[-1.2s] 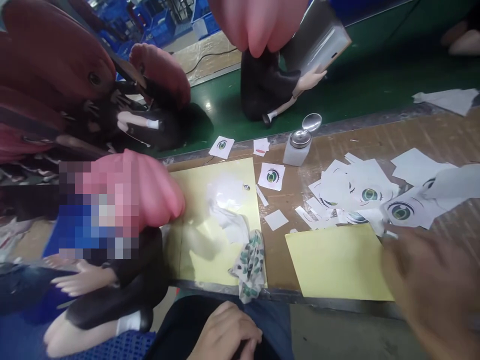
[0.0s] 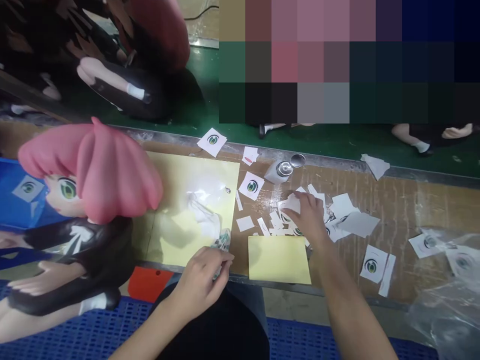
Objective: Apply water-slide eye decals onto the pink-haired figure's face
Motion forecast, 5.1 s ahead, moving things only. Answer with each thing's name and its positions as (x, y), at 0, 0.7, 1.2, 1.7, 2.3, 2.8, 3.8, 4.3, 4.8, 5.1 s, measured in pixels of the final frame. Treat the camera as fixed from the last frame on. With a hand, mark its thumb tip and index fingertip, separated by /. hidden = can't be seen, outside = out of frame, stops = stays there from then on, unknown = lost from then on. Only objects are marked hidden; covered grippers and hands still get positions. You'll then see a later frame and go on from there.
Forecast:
narrow eyebrow decal strip: hidden hidden hidden hidden hidden hidden hidden (290, 229) (291, 227) (297, 238)
left hand: (222, 261)/(231, 263) (276, 224)/(269, 219) (274, 227)/(268, 226) (274, 222)/(271, 213) (268, 218)/(270, 212) (275, 213)/(274, 220) (278, 221)/(278, 220) (276, 218)/(281, 222) (293, 229)/(285, 231) (302, 237)/(295, 241)
right hand: (284, 202)/(292, 193) (330, 207)/(335, 201) (298, 234)/(297, 230) (289, 233)/(291, 230) (279, 225)/(283, 223) (283, 225)/(285, 225) (319, 219)/(319, 214) (319, 218)/(318, 215) (318, 230)/(314, 223) (314, 238)/(304, 240)

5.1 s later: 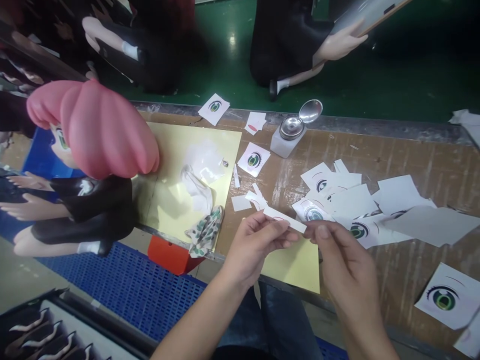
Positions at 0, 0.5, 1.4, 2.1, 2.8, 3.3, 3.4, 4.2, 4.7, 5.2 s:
bunch of eye decal sheets: (386, 215) (386, 215) (386, 215) (386, 215) (356, 199) (349, 199) (345, 199) (379, 216) (378, 240) (384, 239)
narrow eyebrow decal strip: (285, 220) (303, 225) (303, 217) (304, 222) (305, 228) stops
narrow eyebrow decal strip: hidden hidden hidden hidden hidden hidden hidden (333, 177) (324, 180) (325, 181)
left hand: (293, 220)/(288, 227) (291, 216)/(286, 228) (294, 194)/(297, 197) (307, 179)/(302, 173) (314, 168)/(309, 165) (321, 168)/(317, 166) (320, 169)/(316, 166) (372, 222)/(376, 217) (321, 193)/(316, 190) (309, 192)/(312, 188)
right hand: (316, 226)/(305, 229) (322, 227)/(318, 234) (314, 218)/(306, 217) (335, 205)/(336, 201) (333, 208)/(332, 199) (338, 200)/(352, 185) (348, 197)/(363, 184) (368, 215)/(440, 186) (376, 225)/(396, 214) (386, 220)/(406, 209)

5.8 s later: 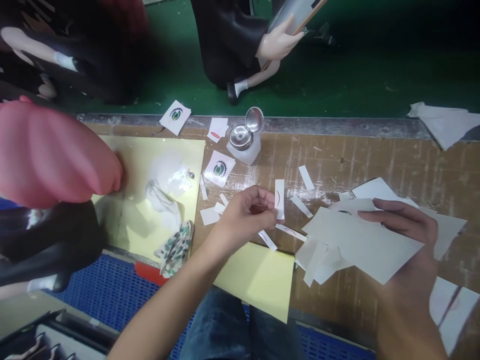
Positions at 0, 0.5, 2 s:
bunch of eye decal sheets: (356, 242) (355, 235) (322, 221)
narrow eyebrow decal strip: (280, 199) (273, 197) (261, 195)
narrow eyebrow decal strip: (291, 232) (291, 232) (267, 223)
left hand: (282, 217)/(275, 206) (287, 201)/(275, 207) (260, 230)/(253, 224)
right hand: (341, 231)/(364, 215) (333, 227)/(355, 212) (325, 206)/(329, 190)

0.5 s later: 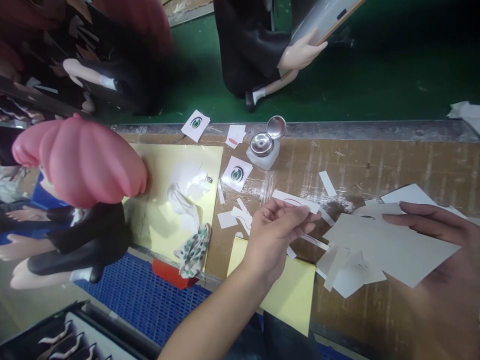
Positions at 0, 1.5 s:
bunch of eye decal sheets: (386, 245) (347, 230)
narrow eyebrow decal strip: (295, 202) (282, 200)
narrow eyebrow decal strip: (315, 242) (291, 228)
left hand: (311, 206)/(297, 212) (283, 235)/(273, 228)
right hand: (361, 235)/(386, 220) (351, 212)/(354, 196)

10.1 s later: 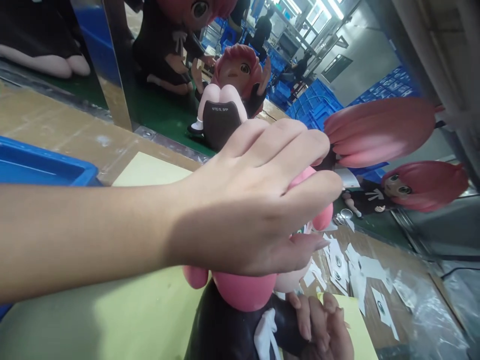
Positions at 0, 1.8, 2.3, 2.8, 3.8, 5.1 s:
pink-haired kneeling figure: (247, 295) (107, 359) (185, 315) (181, 310) (199, 303) hidden

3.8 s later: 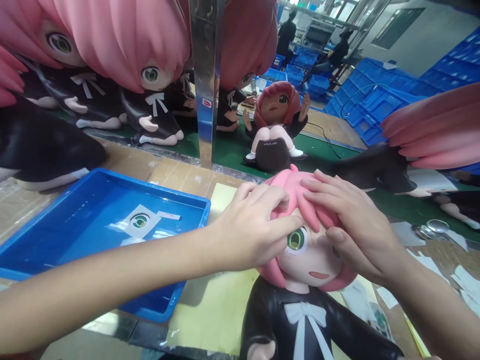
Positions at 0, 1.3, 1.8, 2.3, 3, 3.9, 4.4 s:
pink-haired kneeling figure: (300, 278) hidden hidden (227, 320) (232, 315) (268, 284) (318, 287)
narrow eyebrow decal strip: (169, 215) (169, 215) hidden hidden (134, 252) (209, 242) (305, 246)
left hand: (279, 219)/(297, 221) (152, 209)/(150, 208) (180, 227)/(180, 218) (176, 223)/(173, 221) (167, 227)/(162, 209) (203, 243)/(197, 250) (293, 243)/(281, 255)

